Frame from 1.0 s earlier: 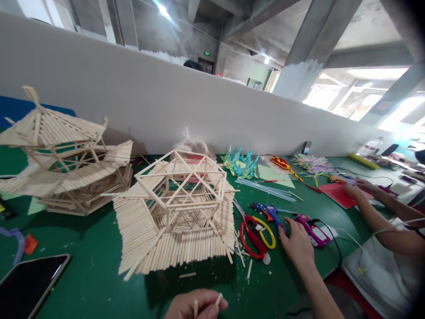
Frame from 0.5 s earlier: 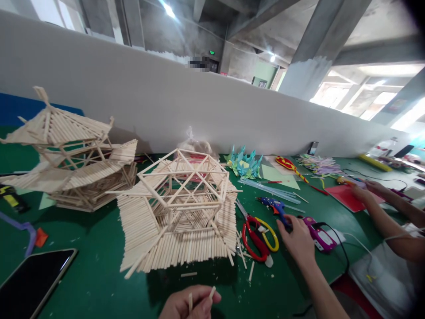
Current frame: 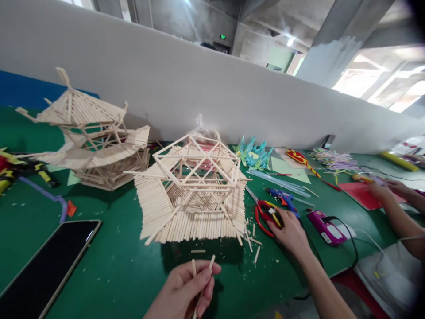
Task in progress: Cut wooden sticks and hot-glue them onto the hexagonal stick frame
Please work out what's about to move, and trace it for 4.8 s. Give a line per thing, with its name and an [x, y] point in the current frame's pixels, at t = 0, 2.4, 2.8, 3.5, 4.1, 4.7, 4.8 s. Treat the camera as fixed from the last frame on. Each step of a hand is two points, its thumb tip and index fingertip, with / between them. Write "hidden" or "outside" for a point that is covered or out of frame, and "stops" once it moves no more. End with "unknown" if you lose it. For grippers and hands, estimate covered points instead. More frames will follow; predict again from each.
short wooden stick: hidden hidden [203, 266] [217, 285] [221, 293] [224, 286] [228, 291]
long wooden stick: hidden hidden [277, 227] [231, 276] [232, 277] [241, 261] [246, 269]
right hand: [272, 219]/[275, 209] [239, 207]/[241, 207] [273, 220]/[270, 226] [231, 263]/[231, 272] [230, 268]/[231, 273] [260, 268]/[247, 265] [248, 277]/[239, 273]

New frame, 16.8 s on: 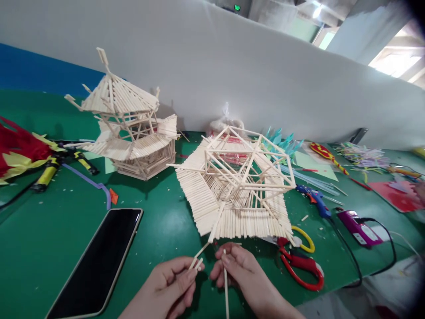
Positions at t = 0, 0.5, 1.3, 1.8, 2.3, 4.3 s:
short wooden stick: [193, 265] [216, 285] hidden hidden hidden hidden
long wooden stick: [226, 285] [286, 286] [246, 290] [210, 266] [202, 266] [200, 252]
left hand: [204, 268]/[204, 280] [230, 287]/[228, 300] [202, 249]/[204, 258] [201, 245]/[203, 245] [188, 258]/[189, 253] [279, 290]/[269, 296]
right hand: [221, 251]/[218, 260] [267, 276]/[268, 294] [243, 245]/[229, 246] [213, 250]/[214, 254] [215, 252]/[212, 258] [320, 212]/[314, 205]

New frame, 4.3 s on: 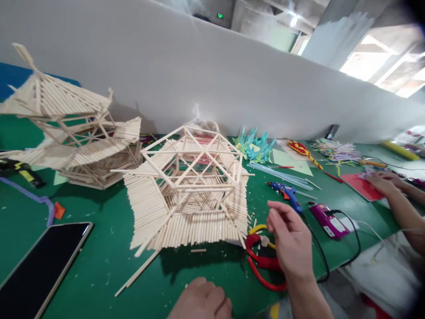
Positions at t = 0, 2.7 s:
left hand: [227, 302]/[220, 310] [169, 258]/[182, 250]
right hand: [273, 212]/[269, 204] [276, 194]/[273, 199]

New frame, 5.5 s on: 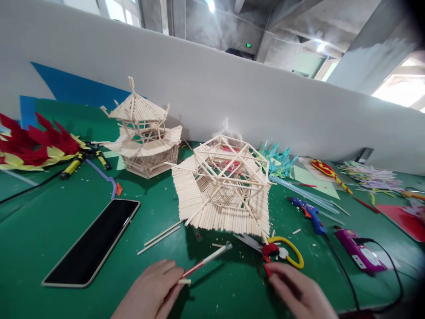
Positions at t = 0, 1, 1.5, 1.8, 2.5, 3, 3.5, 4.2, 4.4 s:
chopsticks in red-printed wrapper: [203, 263] [195, 281] [192, 282] [190, 276] [190, 277] [191, 277] [190, 277] [191, 276] [174, 269]
left hand: [185, 283]/[183, 292] [177, 307]/[175, 316] [176, 304]/[176, 314] [172, 298]/[172, 310] [172, 299]/[172, 310] [172, 299]/[172, 311] [173, 299]/[171, 313] [171, 296]/[170, 308] [163, 279]/[165, 284]

